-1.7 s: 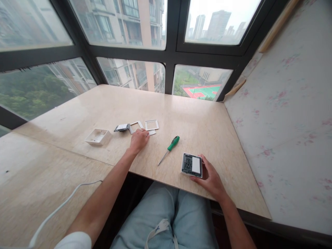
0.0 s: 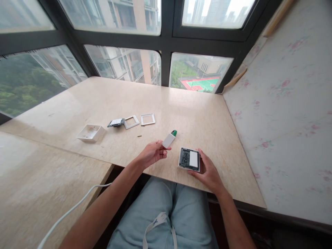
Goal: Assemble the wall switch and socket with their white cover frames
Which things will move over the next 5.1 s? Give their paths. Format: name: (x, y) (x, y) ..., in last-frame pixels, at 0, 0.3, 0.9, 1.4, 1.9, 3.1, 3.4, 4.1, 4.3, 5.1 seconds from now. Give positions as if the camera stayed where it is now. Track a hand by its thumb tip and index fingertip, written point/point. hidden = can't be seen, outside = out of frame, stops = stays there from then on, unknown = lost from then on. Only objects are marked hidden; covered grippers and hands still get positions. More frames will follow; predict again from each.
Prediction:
wall switch unit in white box: (189, 160) (189, 160) (189, 160) (189, 159) (190, 161) (195, 163) stops
white switch rocker plate: (169, 140) (172, 145) (180, 152) (170, 147) (170, 153) (185, 156) stops
left hand: (166, 142)/(165, 145) (168, 141)/(166, 148) (177, 148)/(173, 151) (168, 142)/(166, 143) (172, 148)/(176, 145) (190, 162)/(186, 151) (189, 162)/(186, 151) (191, 163)/(187, 154) stops
right hand: (189, 170)/(198, 149) (189, 170)/(197, 149) (189, 170)/(197, 149) (189, 170)/(197, 149) (190, 172)/(204, 148) (193, 173)/(203, 164) (195, 173)/(203, 165) (194, 173)/(207, 163) stops

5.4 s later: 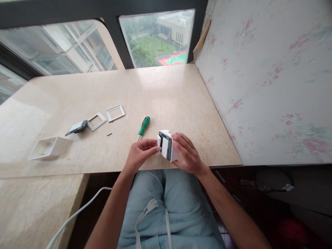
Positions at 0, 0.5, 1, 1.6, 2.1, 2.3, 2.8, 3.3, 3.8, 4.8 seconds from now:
wall switch unit in white box: (168, 145) (168, 145) (169, 145) (168, 146) (166, 145) (166, 146) (165, 144) (165, 144) (169, 141) (173, 140)
white switch rocker plate: (159, 141) (160, 142) (161, 141) (160, 146) (161, 146) (161, 146) (160, 145) (161, 145) (165, 141) (170, 139)
left hand: (161, 148)/(159, 142) (163, 148)/(159, 141) (164, 146)/(158, 143) (162, 149)/(166, 137) (164, 149)/(165, 137) (164, 148)/(163, 138) (159, 136)/(160, 140) (160, 136)/(159, 138) (166, 146)/(159, 132) (166, 151)/(165, 141)
right hand: (170, 155)/(174, 144) (170, 155)/(174, 143) (172, 154)/(176, 141) (171, 158)/(178, 138) (171, 158)/(177, 136) (171, 158)/(177, 136) (169, 154)/(174, 130) (168, 156)/(174, 129) (169, 152)/(177, 128) (175, 149)/(181, 128)

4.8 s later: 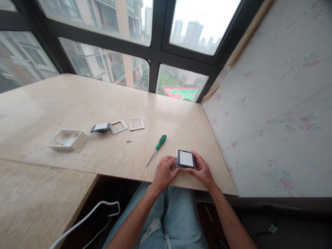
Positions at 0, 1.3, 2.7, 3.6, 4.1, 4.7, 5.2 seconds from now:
wall switch unit in white box: (186, 160) (183, 153) hidden (182, 153) stops
white switch rocker plate: (183, 158) (180, 151) hidden hidden hidden hidden hidden
white square cover frame: (136, 124) (136, 124) (137, 125) (176, 145) (181, 155) (175, 152) (175, 152)
left hand: (178, 168)/(179, 159) (174, 165)/(176, 155) (171, 165)/(175, 165) (171, 158)/(168, 151) (172, 161)/(170, 153) (169, 156)/(168, 156) (169, 157)/(168, 156)
right hand: (186, 169)/(191, 152) (184, 160)/(187, 148) (139, 130)/(136, 131) (185, 135)/(183, 131) (185, 144)/(183, 141) (185, 144)/(183, 138) (187, 150)/(182, 146)

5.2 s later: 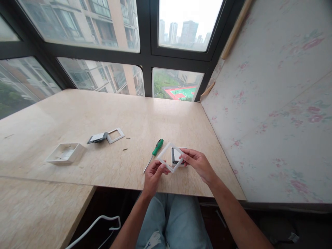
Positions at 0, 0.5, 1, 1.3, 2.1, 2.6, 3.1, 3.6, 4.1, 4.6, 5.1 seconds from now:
wall switch unit in white box: (178, 157) (178, 157) (178, 157) (178, 157) (181, 156) (181, 156) (181, 156) (181, 157) (182, 158) (186, 159) (219, 160)
white square cover frame: (171, 157) (176, 167) (181, 158) (181, 154) (181, 154) (181, 154) (181, 154) (181, 156) (182, 157) (186, 158) (220, 159)
left hand: (163, 164)/(164, 162) (177, 182)/(162, 154) (181, 174)/(173, 149) (180, 166)/(175, 145) (180, 166)/(175, 145) (180, 162)/(177, 146) (180, 164)/(176, 147) (181, 166)/(175, 147) (180, 169)/(172, 142) (179, 168)/(173, 145) (175, 161)/(173, 147)
right hand: (181, 155)/(177, 150) (180, 154)/(176, 154) (188, 164)/(185, 147) (187, 164)/(186, 145) (187, 165)/(186, 147) (187, 165)/(186, 148) (186, 165)/(185, 147) (186, 166)/(186, 149) (181, 168)/(192, 152) (180, 165)/(200, 151) (215, 164)/(226, 154)

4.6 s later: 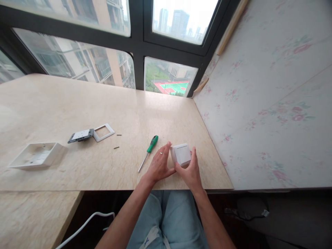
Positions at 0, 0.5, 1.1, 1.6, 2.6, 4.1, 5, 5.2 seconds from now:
wall switch unit in white box: (182, 155) (211, 154) (216, 153) stops
white square cover frame: (182, 154) (212, 154) (217, 153) stops
empty white mounting box: (36, 156) (36, 156) (36, 156) (36, 156) (36, 156) (39, 154) (167, 159) (166, 161)
left hand: (176, 165)/(170, 142) (171, 158)/(169, 143) (170, 156)/(170, 147) (169, 155)/(171, 150) (154, 154)/(158, 153) (61, 157)/outside (169, 169)/(157, 151) (168, 170)/(157, 152)
right hand: (176, 162)/(195, 147) (207, 158)/(217, 149) (194, 160)/(188, 152) (195, 156)/(195, 145) (195, 156)/(192, 154) (195, 159)/(193, 156) (195, 156)/(192, 155) (196, 156)/(192, 155)

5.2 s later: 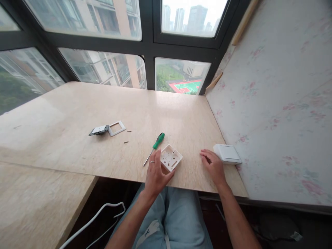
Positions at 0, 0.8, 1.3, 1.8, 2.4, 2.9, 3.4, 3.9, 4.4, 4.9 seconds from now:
empty white mounting box: (170, 158) (173, 161) (174, 164) stops
green-handled screwdriver: (156, 146) (156, 146) (156, 146) (156, 145) (140, 144) stops
left hand: (172, 167)/(160, 148) (165, 172)/(164, 149) (151, 161)/(156, 148) (152, 150)/(152, 153) (137, 148)/(139, 149) (136, 150)/(138, 148) (134, 150)/(137, 148) (125, 150)/(129, 147) (111, 157)/(115, 154) (117, 159)/(122, 157)
right hand: (203, 156)/(199, 154) (203, 156)/(199, 155) (203, 156)/(199, 155) (203, 156)/(199, 155) (203, 156)/(200, 155) (203, 156)/(200, 155) (203, 155)/(201, 154) (206, 155)/(203, 154) (202, 157)/(199, 155) (187, 145)/(185, 144)

